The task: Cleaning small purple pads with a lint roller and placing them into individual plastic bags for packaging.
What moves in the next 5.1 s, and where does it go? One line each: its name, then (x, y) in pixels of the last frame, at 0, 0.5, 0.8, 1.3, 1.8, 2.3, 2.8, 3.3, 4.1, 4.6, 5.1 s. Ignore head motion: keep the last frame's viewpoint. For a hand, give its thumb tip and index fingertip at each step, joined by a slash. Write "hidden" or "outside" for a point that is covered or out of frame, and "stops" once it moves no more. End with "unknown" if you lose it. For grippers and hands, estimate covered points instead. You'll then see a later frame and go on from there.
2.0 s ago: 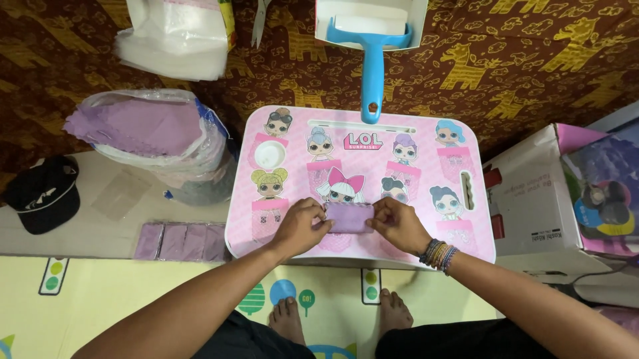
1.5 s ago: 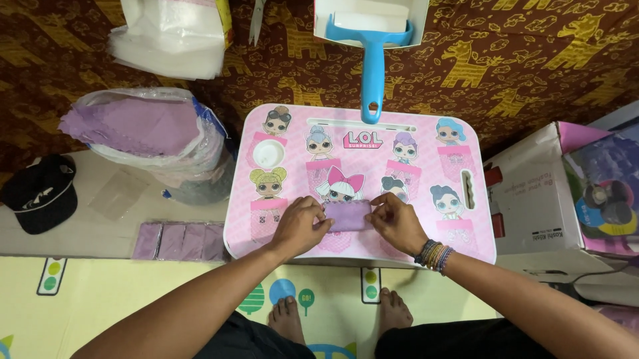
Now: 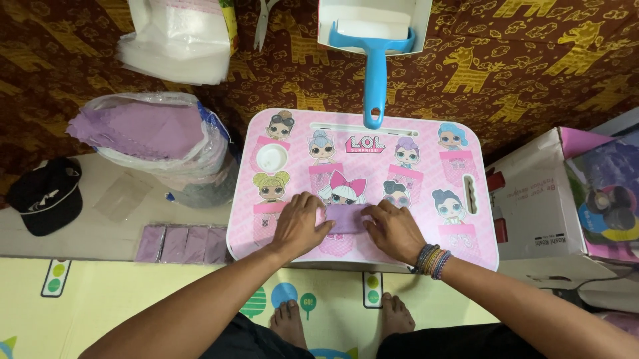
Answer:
small purple cloth pad: (345, 218) (356, 197) stops
blue lint roller: (375, 56) (375, 56) (375, 56) (375, 56) (375, 36) (395, 167) (378, 177) (368, 163) (381, 212) (385, 193) (371, 183)
left hand: (330, 224)/(322, 210) (341, 233)/(335, 223) (339, 230)/(337, 212) (341, 241)/(346, 217) (345, 244)/(344, 218) (343, 252)/(349, 219) (345, 262)/(354, 229) (346, 260)/(354, 227) (347, 258)/(344, 240) (353, 257)/(359, 221) (350, 257)/(356, 220)
right hand: (369, 223)/(363, 214) (364, 196)/(361, 170) (359, 214)/(362, 183) (373, 164)/(367, 146) (374, 57)/(358, 70) (414, 189)/(408, 190) (387, 185)/(385, 193) (373, 170)/(371, 179) (373, 223)/(374, 235) (379, 200)/(379, 213) (362, 191)/(363, 203)

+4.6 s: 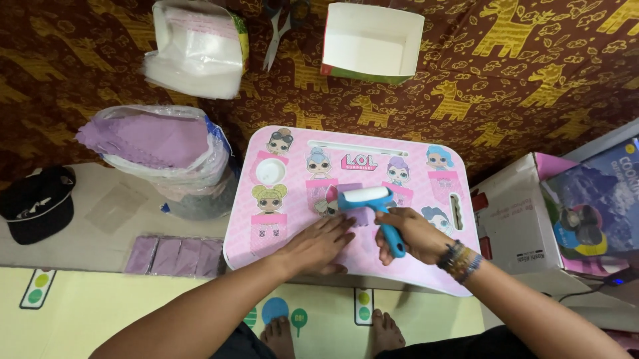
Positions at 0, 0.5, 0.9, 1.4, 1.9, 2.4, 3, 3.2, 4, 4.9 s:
blue lint roller: (377, 209) (364, 200) (362, 197) (370, 229) (370, 212) (361, 197) (359, 187) (398, 173) (375, 76) (370, 85)
left hand: (346, 271)/(352, 236) (343, 271)/(349, 236) (342, 268)/(348, 236) (340, 274)/(340, 257) (343, 270)/(351, 237) (343, 269)/(349, 237) (339, 265)/(347, 230) (331, 258)/(332, 216) (325, 256)/(328, 216) (259, 164)/(258, 171)
right hand: (372, 215)/(372, 228) (356, 206)/(356, 218) (354, 205)/(354, 216) (362, 238)/(362, 250) (364, 221)/(363, 231) (356, 204)/(355, 216) (359, 192)/(357, 204) (398, 175)/(391, 181) (370, 86)/(365, 98) (433, 180)/(433, 199)

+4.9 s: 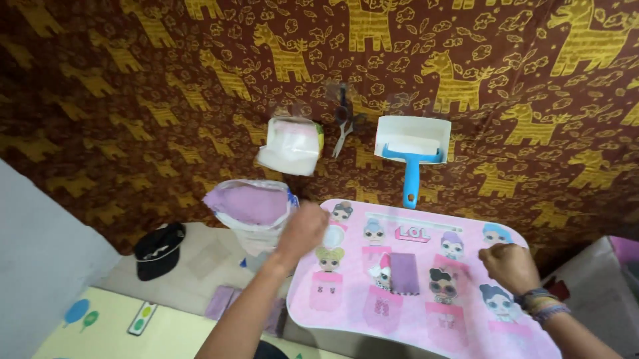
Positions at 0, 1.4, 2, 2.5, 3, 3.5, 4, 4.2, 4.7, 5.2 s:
small purple cloth pad: (403, 273) (403, 273) (403, 273) (403, 273) (403, 273) (403, 273) (403, 273) (395, 270) (375, 327) (439, 245)
small clear plastic bag: hidden (385, 255) (402, 264) (397, 266) (400, 270) (398, 266) (401, 256) (387, 247) (380, 238) (388, 248)
left hand: (323, 221)/(321, 227) (382, 272)/(387, 272) (383, 251)/(383, 246) (392, 263)/(383, 247) (388, 273)/(392, 269) (372, 250)/(367, 227) (376, 253)/(371, 239) (375, 247)/(370, 235) (370, 243)/(368, 234) (375, 249)/(375, 238)
right hand: (485, 250)/(487, 270) (436, 253)/(435, 252) (422, 264)/(415, 257) (415, 275)/(415, 258) (439, 238)/(426, 258) (418, 263)/(433, 241) (419, 251)/(417, 251) (389, 286)/(394, 276) (384, 337)/(375, 324) (442, 250)/(442, 240)

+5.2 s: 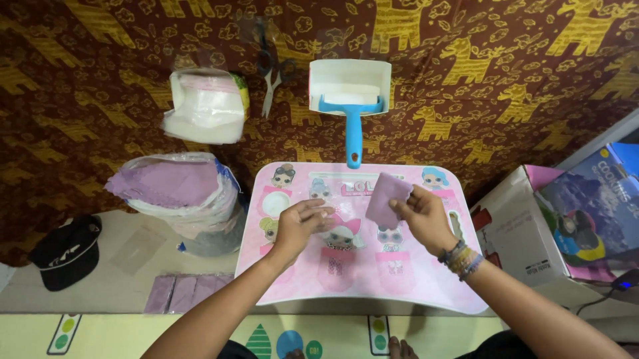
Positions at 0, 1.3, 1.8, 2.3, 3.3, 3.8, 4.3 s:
small purple cloth pad: (387, 200) (375, 215) (373, 217) (371, 220) (367, 228) (358, 229) (350, 230)
small clear plastic bag: (337, 211) (348, 213) (348, 216) (349, 219) (344, 228) (344, 232) (340, 234)
left hand: (325, 214)/(324, 202) (331, 215)/(331, 203) (333, 216)/(332, 204) (335, 218)/(336, 205) (335, 223)/(341, 214) (337, 221)/(345, 213) (337, 221)/(341, 216)
right hand: (390, 205)/(390, 194) (380, 217)/(378, 208) (379, 218)/(376, 210) (375, 218)/(375, 216) (372, 225)/(374, 220) (372, 227)/(372, 216) (365, 221)/(363, 221)

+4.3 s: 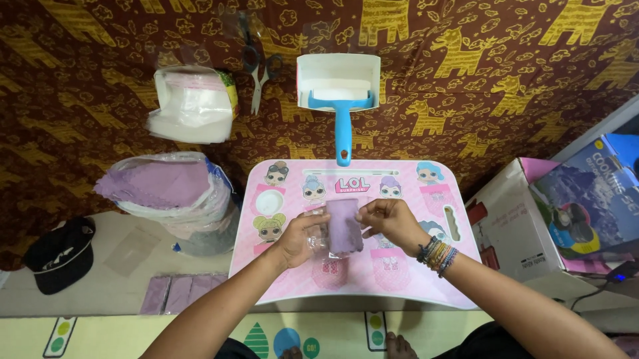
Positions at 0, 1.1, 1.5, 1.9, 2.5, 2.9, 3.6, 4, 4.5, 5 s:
small purple cloth pad: (343, 226) (335, 224) (334, 225) (335, 227) (335, 223) (325, 216) (335, 216) (346, 229) stops
small clear plastic bag: (334, 230) (337, 226) (338, 225) (339, 227) (338, 224) (335, 214) (338, 214) (346, 227) stops
left hand: (331, 217)/(335, 212) (342, 218)/(346, 214) (346, 228)/(347, 217) (347, 234)/(348, 222) (351, 237)/(349, 227) (335, 211)/(338, 215) (337, 212)/(343, 211) (340, 217)/(339, 211) (337, 214)/(337, 210) (335, 212)/(335, 211)
right hand: (359, 217)/(357, 217) (357, 220)/(354, 220) (357, 219)/(353, 222) (355, 227)/(348, 225) (359, 226)/(348, 220) (369, 204)/(383, 189) (357, 220)/(355, 217) (369, 222)/(362, 213) (369, 215)/(363, 210) (369, 216)/(364, 210)

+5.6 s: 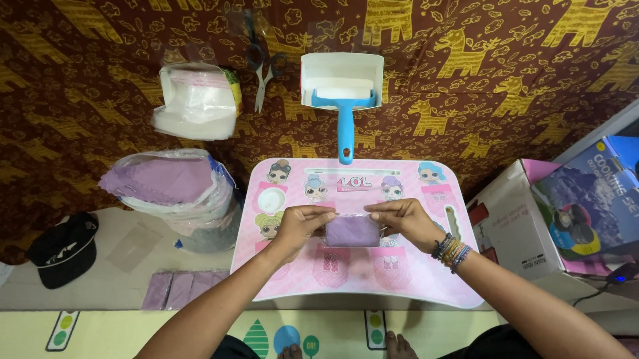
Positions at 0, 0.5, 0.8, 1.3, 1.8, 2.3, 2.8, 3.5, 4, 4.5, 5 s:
small purple cloth pad: (352, 230) (354, 231) (354, 230) (353, 230) (352, 227) (353, 224) (352, 220) (355, 212) (356, 212) (356, 219) (355, 221)
small clear plastic bag: (352, 228) (354, 228) (354, 228) (353, 229) (352, 226) (353, 223) (352, 220) (355, 212) (356, 212) (356, 219) (355, 220)
left hand: (335, 216)/(336, 209) (333, 218)/(333, 210) (329, 219)/(332, 214) (337, 224)/(329, 203) (337, 225)/(332, 204) (337, 226)/(335, 215) (337, 233)/(337, 217) (331, 221)/(330, 212) (323, 211)/(319, 193) (334, 224)/(329, 201) (336, 217)/(333, 206)
right hand: (370, 217)/(365, 208) (379, 215)/(370, 207) (382, 214)/(372, 211) (382, 213)/(373, 216) (373, 221)/(373, 204) (376, 220)/(373, 203) (375, 220)/(376, 214) (379, 213)/(377, 208) (378, 207)/(379, 201) (375, 211)/(380, 195) (375, 213)/(374, 203)

